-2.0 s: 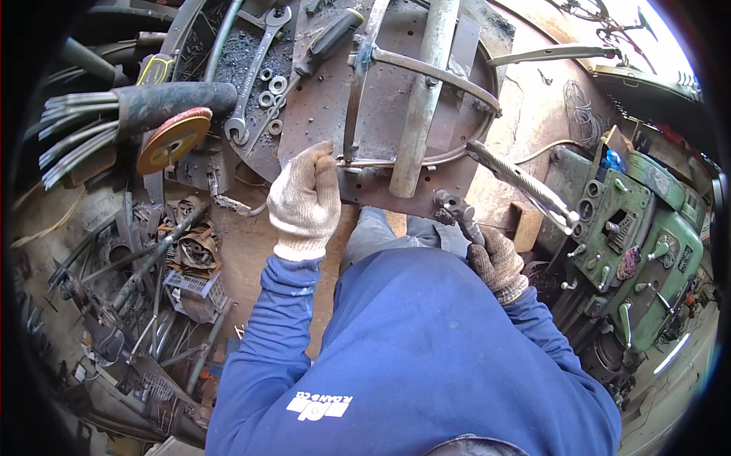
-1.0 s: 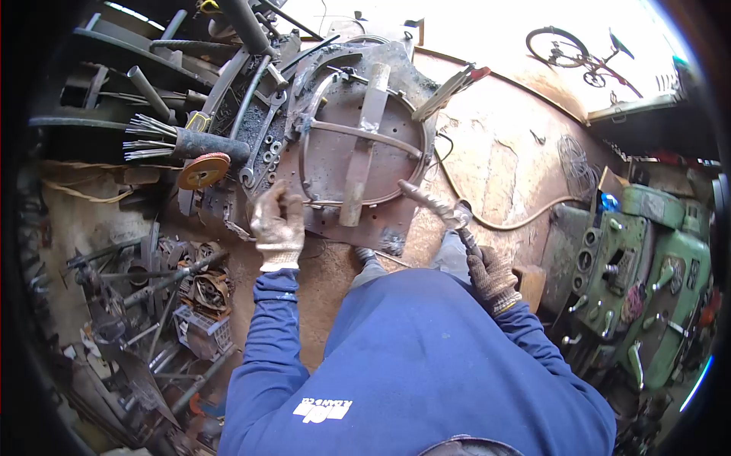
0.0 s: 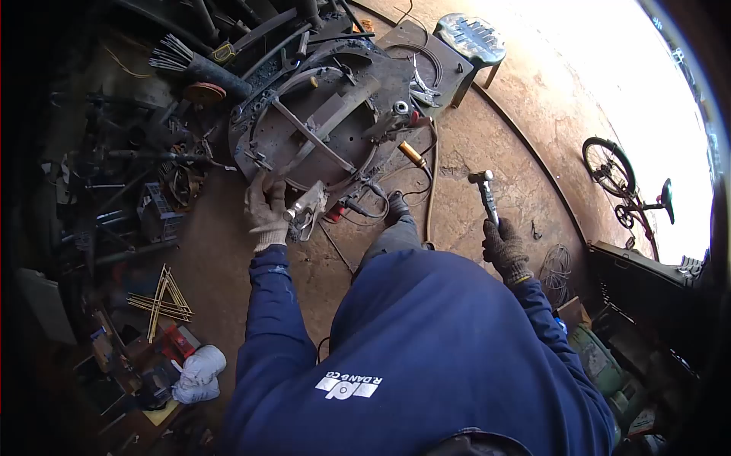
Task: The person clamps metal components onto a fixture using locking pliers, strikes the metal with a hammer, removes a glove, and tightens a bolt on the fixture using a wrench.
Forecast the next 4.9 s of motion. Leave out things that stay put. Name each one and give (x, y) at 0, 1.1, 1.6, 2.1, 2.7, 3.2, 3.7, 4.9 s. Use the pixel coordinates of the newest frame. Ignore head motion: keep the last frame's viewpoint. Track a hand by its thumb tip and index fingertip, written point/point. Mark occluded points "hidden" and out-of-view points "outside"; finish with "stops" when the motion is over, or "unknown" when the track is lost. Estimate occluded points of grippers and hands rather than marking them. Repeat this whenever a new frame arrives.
ball-peen hammer: (489, 203) (470, 79) (444, 49) (426, 34) (422, 42) stops
left hand: (283, 185)/(267, 174) (306, 270)/(283, 275) (430, 299)/(421, 302) (435, 288)/(431, 283) (441, 276)/(437, 273) (394, 228)/(394, 232) (308, 271)/(304, 268) (123, 301)/(137, 275)
right hand: (485, 223)/(487, 228) (474, 108)/(480, 114) (453, 78)/(454, 71) (436, 60)/(435, 53) (456, 100)/(449, 92) (412, 36)/(403, 41) (381, 74)/(356, 59) (341, 158)/(308, 163)

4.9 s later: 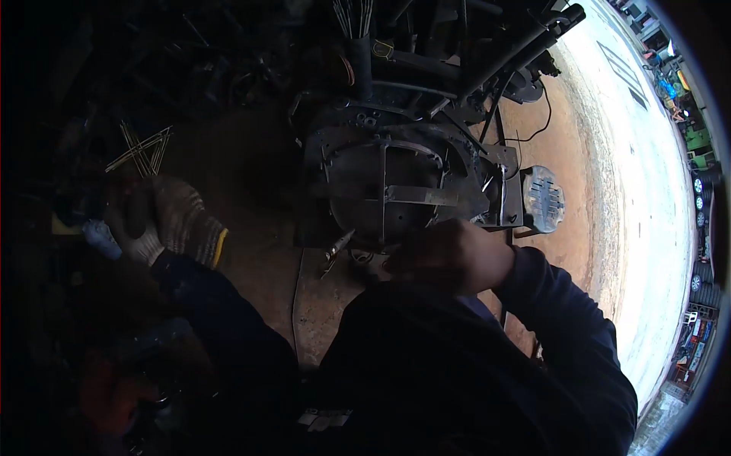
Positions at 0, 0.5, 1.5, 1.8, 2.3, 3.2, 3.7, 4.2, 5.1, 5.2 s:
black and yellow screwdriver: (403, 142) (403, 142) hidden hidden hidden (390, 110) (409, 88) hidden hidden hidden
thick steel washer: hidden hidden (382, 169) (383, 188) stops
thick steel washer: hidden hidden (365, 119) (365, 119) (365, 119) (365, 119) (365, 119) (365, 119) (373, 148) (374, 152)
left hand: (135, 176)/(165, 168) (300, 191)/(287, 185) stops
right hand: (401, 271)/(381, 256) (365, 107)/(360, 104) (373, 166)/(365, 169) (382, 183)/(362, 184) (380, 194)/(366, 197) (390, 138)/(382, 110) (413, 97)/(400, 92) (360, 119)/(351, 117) stops

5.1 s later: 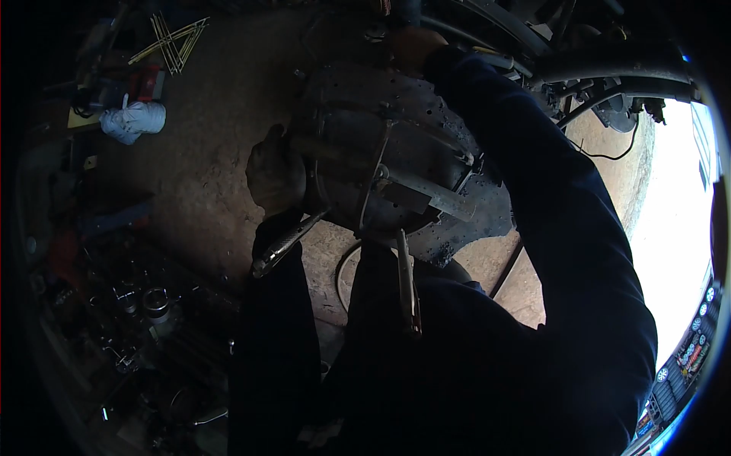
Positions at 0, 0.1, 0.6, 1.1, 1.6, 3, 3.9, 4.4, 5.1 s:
steel hex nut: (397, 57) (397, 57) (397, 57) (397, 57) (397, 57) (397, 57) (411, 59) (417, 60) (374, 151)
thick steel washer: (386, 112) (385, 118) (382, 147) (377, 177) (381, 171) stops
right hand: (390, 65)/(389, 56) (390, 62)/(386, 52) (382, 145)/(375, 135) (379, 183)/(370, 179) (368, 124)/(352, 108) (384, 165)/(369, 154) (426, 61)/(417, 49) (427, 65)/(418, 52) (380, 158)/(361, 146)

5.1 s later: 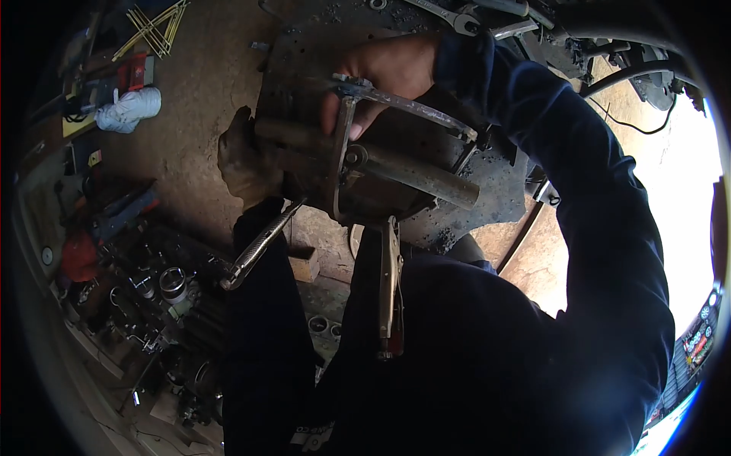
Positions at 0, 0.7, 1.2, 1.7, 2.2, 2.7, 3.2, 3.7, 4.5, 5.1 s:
large open-end wrench: (433, 9) (433, 9) (433, 9) (433, 9) (433, 9) (433, 9) (433, 9) (433, 9) (433, 9) (565, 67)
steel hex nut: (346, 131) (352, 164) (350, 164) (351, 166) (351, 168) (351, 168) (349, 167) (351, 166) (356, 149) (356, 149)
right hand: (353, 139)/(332, 124) (361, 177)/(337, 158) (361, 180)/(328, 160) (363, 176)/(330, 157) (363, 179)/(333, 162) (365, 179)/(332, 164) (359, 180)/(326, 165) (360, 176)/(327, 160) (431, 6)/outside (652, 61)/(642, 26)

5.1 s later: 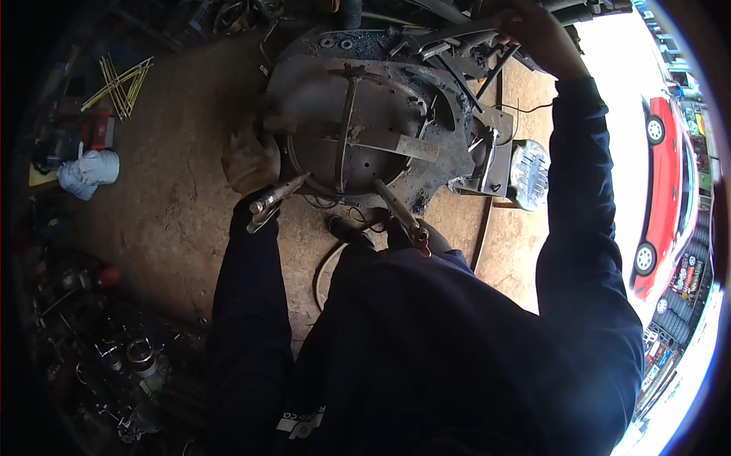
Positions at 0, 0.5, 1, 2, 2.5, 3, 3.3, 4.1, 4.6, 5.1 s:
large open-end wrench: (459, 31) (413, 21) (369, 46) (329, 71) (318, 84) (387, 68) (363, 65) (340, 67) (371, 56) (335, 69)
right hand: (502, 20)/(494, 8) (436, 9)/outside (378, 5)/(369, 23) (315, 29)/(315, 48) (299, 47)/(301, 60) (406, 37)/(392, 45) (371, 24)/(366, 37) (333, 40)/(334, 52) (392, 20)/(383, 29) (319, 34)/(322, 48)

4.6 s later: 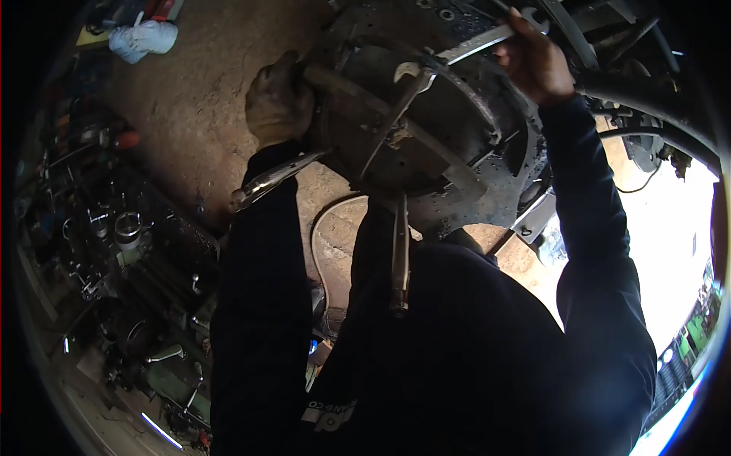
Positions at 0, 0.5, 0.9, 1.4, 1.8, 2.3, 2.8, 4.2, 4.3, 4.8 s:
large open-end wrench: (468, 48) (414, 42) (403, 50) (459, 53) (423, 44) (400, 59) (454, 32) (367, 49) (374, 46) (470, 61)
right hand: (515, 18)/(499, 22) outside/(413, 9) (404, 1)/(409, 21) (501, 12)/(488, 20) outside/(427, 9) outside/(399, 16) (507, 17)/(498, 33) (338, 11)/(346, 24) (351, 9)/(356, 21) (504, 32)/(491, 40)

